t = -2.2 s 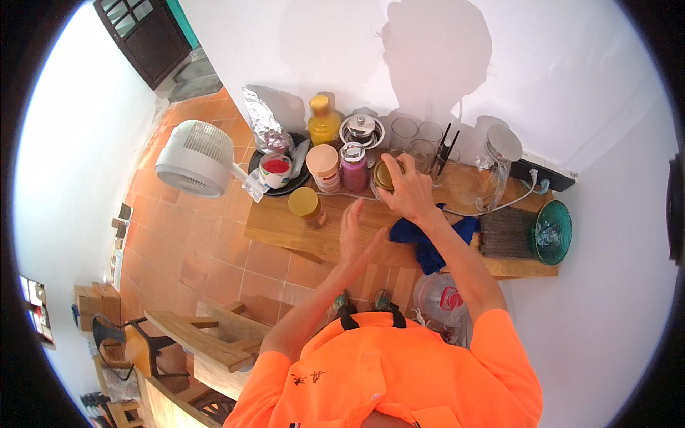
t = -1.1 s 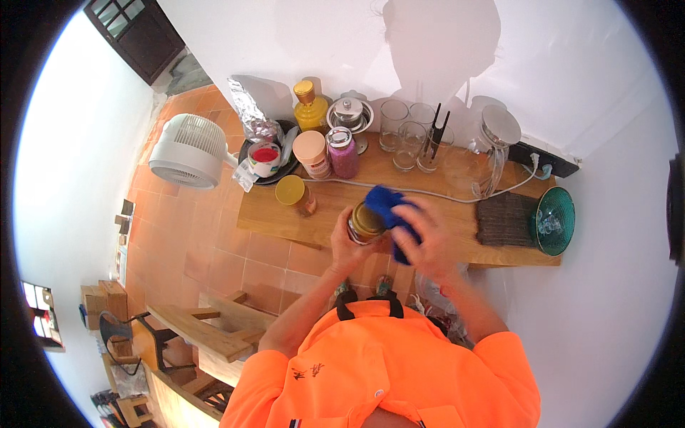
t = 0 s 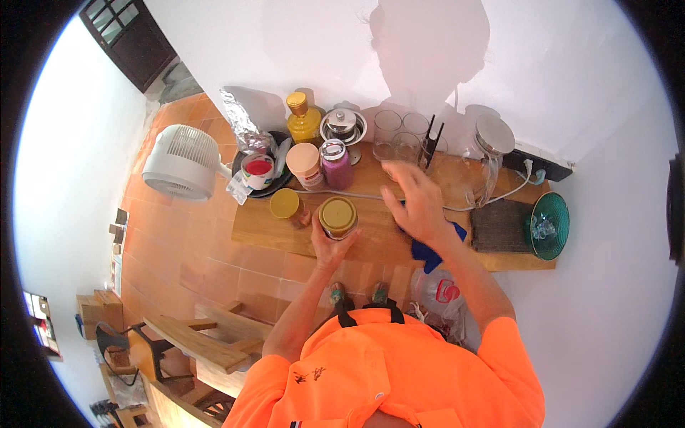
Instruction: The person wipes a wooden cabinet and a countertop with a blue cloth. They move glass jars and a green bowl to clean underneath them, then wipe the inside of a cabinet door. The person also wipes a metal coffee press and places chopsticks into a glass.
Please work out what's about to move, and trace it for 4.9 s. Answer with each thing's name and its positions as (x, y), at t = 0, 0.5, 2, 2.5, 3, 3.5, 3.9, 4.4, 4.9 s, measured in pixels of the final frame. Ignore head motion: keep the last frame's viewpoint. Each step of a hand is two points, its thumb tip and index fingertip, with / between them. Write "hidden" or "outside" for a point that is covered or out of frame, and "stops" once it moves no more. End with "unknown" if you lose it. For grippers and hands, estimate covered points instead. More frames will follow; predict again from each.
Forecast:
steel stemmed coffee press bowl: (344, 131) (348, 131) (346, 99) (352, 93) (388, 195) (418, 243) (420, 254) (426, 258) (418, 267)
steel coffee press top with knob: (341, 121) (347, 121) (347, 83) (364, 64) (400, 175) (437, 253) (441, 260) (480, 250) (512, 230)
left hand: (359, 231)/(329, 206) (347, 260)/(318, 236) (329, 169)/(318, 144) (346, 146)/(329, 119) (389, 212)/(395, 203) (414, 259)/(419, 249) (419, 270)/(421, 257) (423, 273)/(423, 257) (412, 275)/(414, 251)
right hand: (386, 190)/(388, 166) (370, 137)/(378, 147) (371, 95)/(365, 101) (402, 75)/(391, 88) (430, 176)/(417, 174) (427, 280)/(435, 196) (428, 281)/(426, 211) (481, 261)/(485, 191) (535, 229)/(516, 171)

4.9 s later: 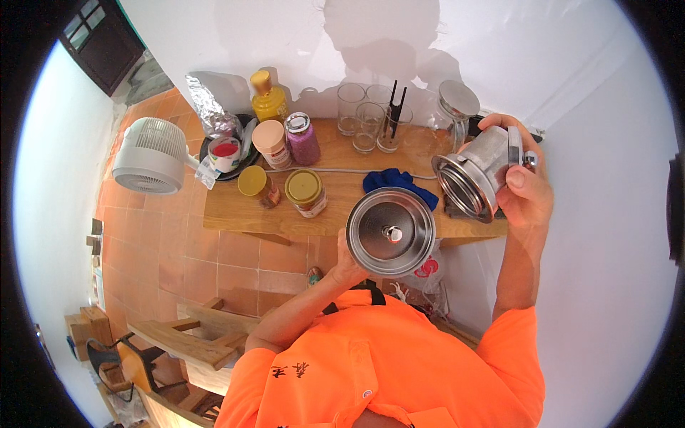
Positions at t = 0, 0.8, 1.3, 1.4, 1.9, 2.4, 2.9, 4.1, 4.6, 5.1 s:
blue cloth: (399, 184) (399, 184) (399, 184) (399, 184) (399, 184) (399, 184) (399, 184) (399, 184) (406, 200) (439, 232)
steel stemmed coffee press bowl: (391, 232) (388, 238) (383, 233) (383, 232) (380, 230) (299, 256) (305, 261) (316, 257) (356, 242) (383, 260)
steel coffee press top with knob: (482, 170) (450, 198) (422, 210) (420, 212) (416, 209) (381, 198) (345, 187) stops
left hand: (385, 240)/(385, 217) (385, 247)/(380, 238) (381, 245)/(378, 233) (380, 246)/(377, 232) (374, 242)/(372, 236) (308, 268)/(303, 261) (307, 275)/(301, 266) (319, 271)/(313, 258) (353, 257)/(357, 250) (379, 268)/(378, 266)
right hand: (506, 171)/(480, 121) (457, 205)/(452, 160) (422, 224)/(429, 173) (417, 230)/(425, 178) (413, 223)/(425, 170) (379, 203)/(390, 173) (343, 193)/(347, 168) (378, 182)/(389, 151) (413, 208)/(415, 182) (433, 251)/(409, 242)

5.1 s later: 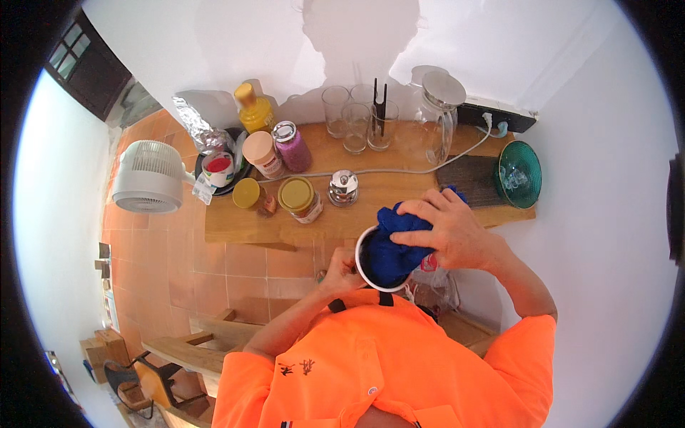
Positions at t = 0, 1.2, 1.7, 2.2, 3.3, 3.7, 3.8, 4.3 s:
blue cloth: (398, 242) (404, 258) (400, 261) (402, 222) (379, 277) (393, 275) (403, 300) (395, 212)
steel stemmed coffee press bowl: (381, 260) (379, 259) (374, 263) (371, 264) (364, 282) (364, 267) (368, 267) (335, 252)
left hand: (378, 269)/(377, 266) (367, 289)/(374, 266) (375, 281)/(371, 231) (347, 265)/(375, 238) (365, 298)/(372, 243) (377, 287)/(372, 238) (380, 289)/(373, 237) (325, 282)/(320, 226)
right hand: (429, 247)/(403, 241) (422, 264)/(391, 247) (420, 265)/(390, 257) (407, 256)/(395, 251) (423, 268)/(391, 262) (416, 279)/(395, 271) (420, 289)/(398, 280) (423, 219)/(400, 199)

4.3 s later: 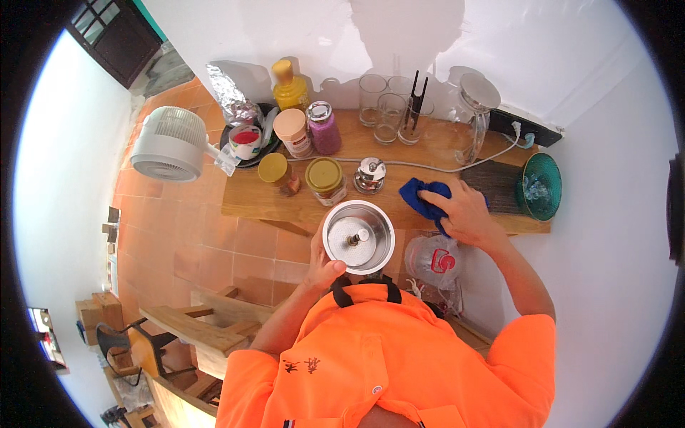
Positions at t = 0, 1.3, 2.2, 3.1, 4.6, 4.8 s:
blue cloth: (428, 200) (383, 192) stops
steel stemmed coffee press bowl: (358, 236) (349, 241) (376, 222) (391, 209) (333, 69) (336, 77)
steel coffee press top with knob: (370, 174) (368, 174) (383, 214) (400, 194) (333, 47) (335, 59)
left hand: (344, 265)/(344, 209) (334, 259)/(341, 224) (378, 252)/(367, 190) (389, 240)/(370, 179) (313, 226)/(302, 199) (309, 227)/(299, 202)
right hand: (445, 216)/(426, 194) (368, 179)/(367, 146) (386, 240)/(360, 193) (430, 200)/(419, 186) (351, 61)/(346, 63) (351, 73)/(346, 76)

